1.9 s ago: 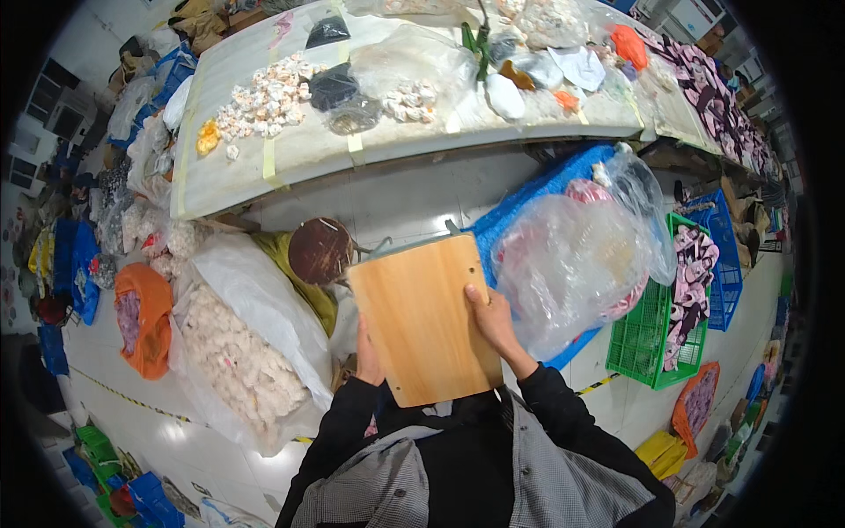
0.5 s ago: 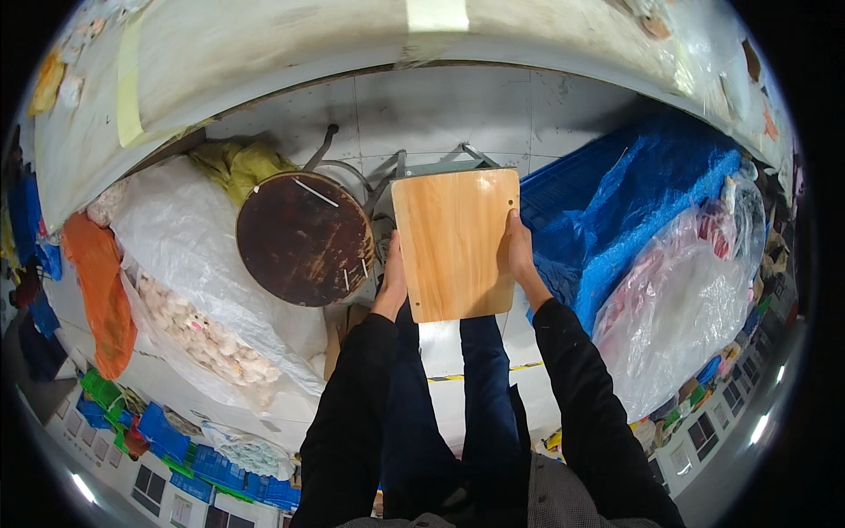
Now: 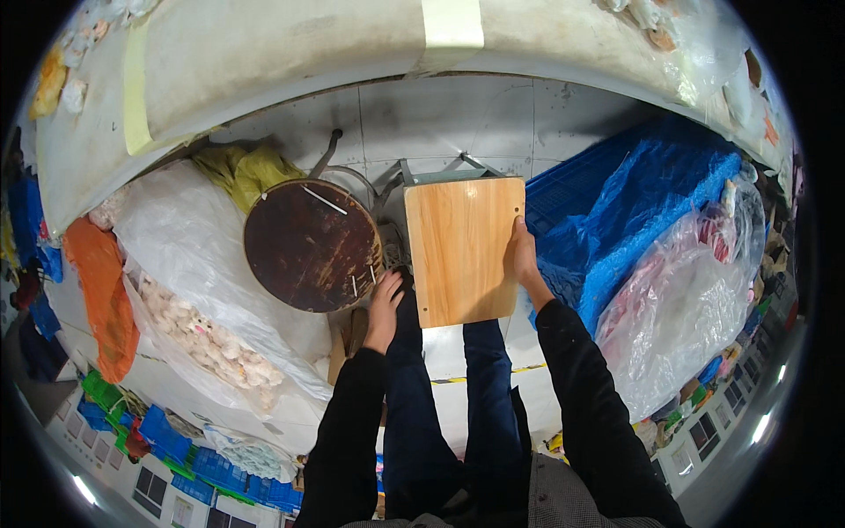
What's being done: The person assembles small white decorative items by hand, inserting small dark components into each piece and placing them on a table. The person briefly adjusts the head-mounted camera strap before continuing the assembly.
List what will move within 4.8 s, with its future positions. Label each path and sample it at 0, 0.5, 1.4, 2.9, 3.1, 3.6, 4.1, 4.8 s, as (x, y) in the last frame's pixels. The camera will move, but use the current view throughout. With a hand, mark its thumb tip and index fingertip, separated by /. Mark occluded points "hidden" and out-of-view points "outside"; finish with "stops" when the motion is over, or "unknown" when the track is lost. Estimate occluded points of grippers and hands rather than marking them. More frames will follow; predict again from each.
rectangular light wooden stool: (465, 251) (464, 251) (462, 253) (419, 236) (410, 238) (398, 252) (445, 300) (376, 226)
round dark brown stool: (312, 246) (312, 243) (309, 121) (394, 89) (394, 89) (394, 89) (394, 89) hidden
left hand: (380, 281)/(390, 272) (278, 279)/(296, 263) (254, 148)/(278, 130) (396, 286)/(378, 265) (398, 271)/(377, 245) (398, 334)/(391, 317) (420, 323)/(426, 299) (290, 53)/(282, 47)
right hand: (519, 216)/(503, 220) (522, 221)/(504, 230) (520, 226)/(511, 246) (485, 230)/(459, 238) (467, 254)/(436, 245) (495, 304)/(480, 311) (629, 311)/(612, 315) outside

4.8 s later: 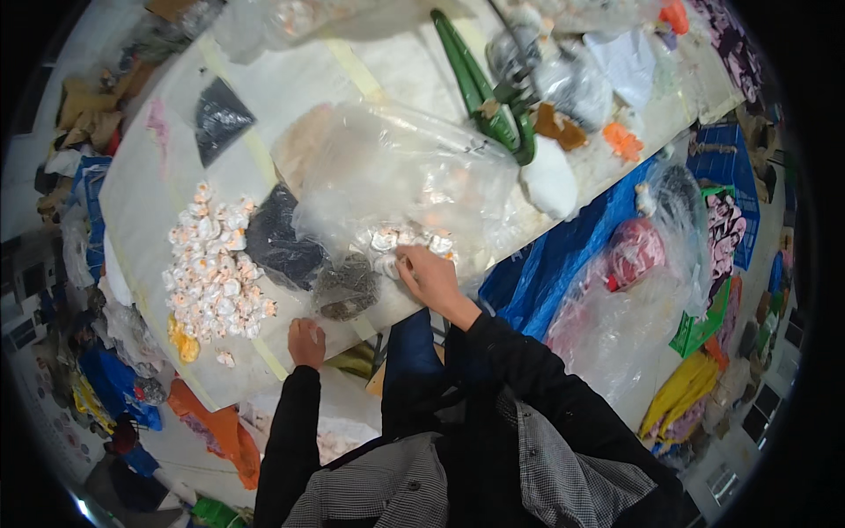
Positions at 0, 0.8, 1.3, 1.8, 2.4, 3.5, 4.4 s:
small white and peach fabric piece: hidden hidden hidden hidden (391, 244) (324, 316) (329, 329)
left hand: (319, 328)/(315, 328) (299, 353)/(294, 349) (300, 334)/(294, 338) (310, 325)/(307, 326) (352, 321)/(354, 320) (329, 323)/(314, 310) (334, 326)/(330, 325)
right hand: (399, 269)/(400, 251) (380, 255)/(388, 244) (391, 225)/(397, 225) (378, 232)/(394, 222) (382, 241)/(385, 240) (340, 319)/(338, 316) (337, 321)/(340, 320)

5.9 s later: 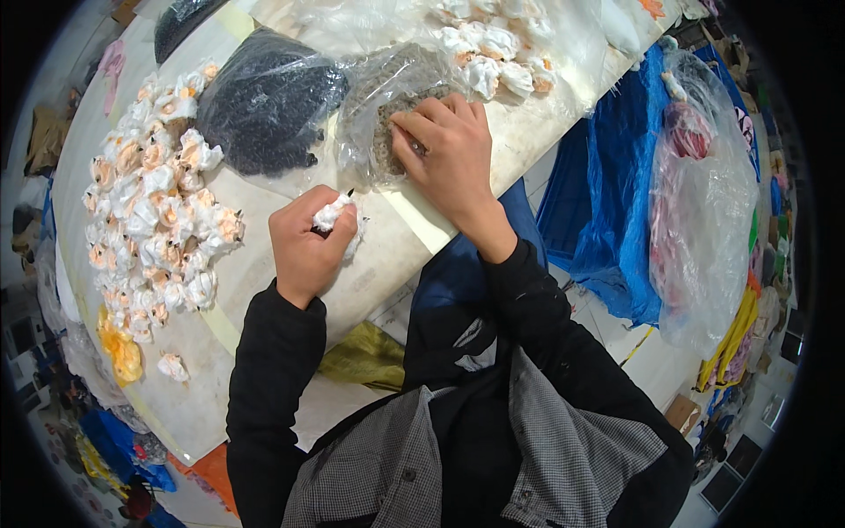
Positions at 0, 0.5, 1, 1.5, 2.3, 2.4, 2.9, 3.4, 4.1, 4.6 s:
small white and peach fabric piece: (337, 218) (336, 216) (338, 216) (344, 217) (353, 221) (353, 224) (358, 228) (358, 227) (331, 195) (332, 201)
left hand: (352, 209)/(341, 216) (352, 211)/(342, 216) (354, 212)/(345, 215) (359, 214)/(347, 215) (366, 223)/(358, 218) (365, 225)/(357, 220) (368, 235)/(360, 218) (365, 233)/(368, 211) (339, 205)/(326, 175) (347, 203)/(335, 194)
right hand: (400, 133)/(396, 123) (388, 154)/(395, 147) (383, 167)/(389, 161) (369, 189)/(370, 181) (374, 209)/(380, 201) (374, 212)/(382, 204) (375, 215)/(381, 210) (375, 213)/(379, 208) (361, 204)/(366, 191) (359, 201)/(365, 186)

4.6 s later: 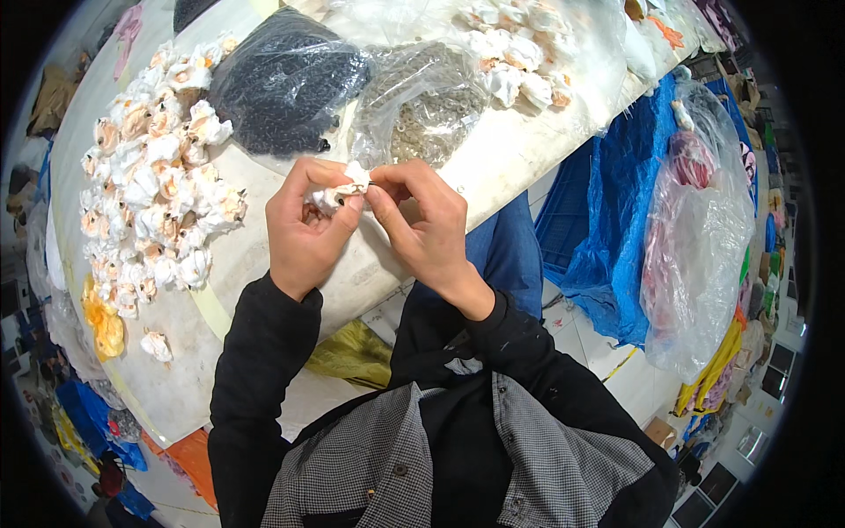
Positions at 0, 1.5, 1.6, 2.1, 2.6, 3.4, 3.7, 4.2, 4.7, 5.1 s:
small white and peach fabric piece: (342, 189) (347, 184) (355, 184) (338, 188) (340, 191) (339, 190) (341, 193) (337, 207) (340, 213) (322, 198)
left hand: (357, 193)/(346, 183) (352, 196)/(363, 160) (354, 199)/(368, 160) (347, 187)/(349, 168) (353, 191)/(355, 170) (355, 186)/(355, 171) (359, 191)/(359, 168) (356, 204)/(346, 208) (354, 211)/(341, 222) (332, 189)/(325, 210)
right hand: (370, 192)/(377, 178) (370, 190)/(377, 178) (374, 189)/(381, 179) (369, 196)/(375, 186) (367, 196)/(371, 180) (366, 197)/(375, 183) (370, 193)/(375, 180) (366, 203)/(366, 191) (378, 197)/(379, 189) (412, 120)/(416, 114)

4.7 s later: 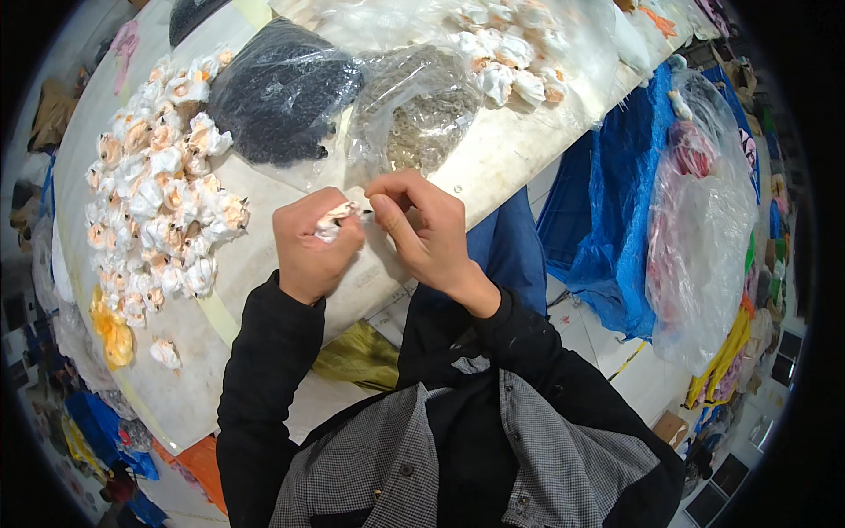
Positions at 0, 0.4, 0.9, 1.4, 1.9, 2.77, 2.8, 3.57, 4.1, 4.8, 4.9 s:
small white and peach fabric piece: (339, 218) (321, 204) (324, 202) (325, 204) (326, 201) (327, 205) (327, 206) (333, 203) (342, 209) (250, 199) (116, 188)
left hand: (353, 215)/(341, 227) (330, 195)/(325, 215) (336, 191)/(331, 211) (336, 197)/(329, 213) (336, 193)/(333, 210) (335, 197)/(339, 211) (335, 197)/(339, 211) (345, 197)/(341, 207) (355, 210)/(348, 204) (249, 180)/(231, 168) (157, 178)/(126, 164)
right hand: (375, 200)/(376, 193) (406, 124)/(410, 117) (401, 130)/(400, 121) (360, 189)/(361, 181) (356, 195)/(358, 184) (358, 197)/(356, 185) (358, 197)/(356, 184) (360, 198)/(364, 191) (365, 203)/(367, 197) (403, 208)/(387, 188) (460, 212)/(447, 198)

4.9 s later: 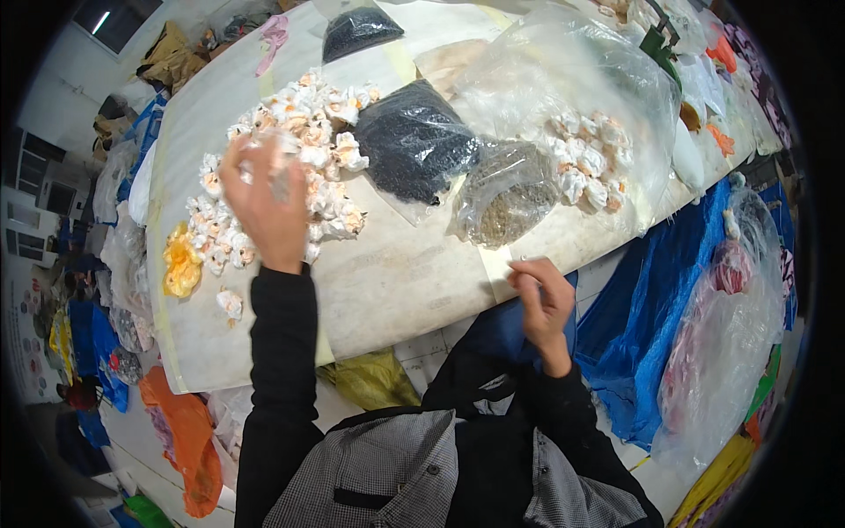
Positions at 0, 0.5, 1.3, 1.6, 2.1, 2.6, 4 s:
left hand: (305, 166)/(284, 143) (318, 272)/(309, 262) (395, 331)/(386, 342) (395, 328)/(386, 338) (363, 394)/(356, 401) (380, 413)/(372, 414) (491, 400)/(483, 402)
right hand: (521, 276)/(515, 263) (565, 386)/(562, 391) (569, 215)/(562, 226) (558, 191)/(554, 203) (560, 222)/(555, 233) (518, 442)/(513, 450) (527, 405)/(526, 403)

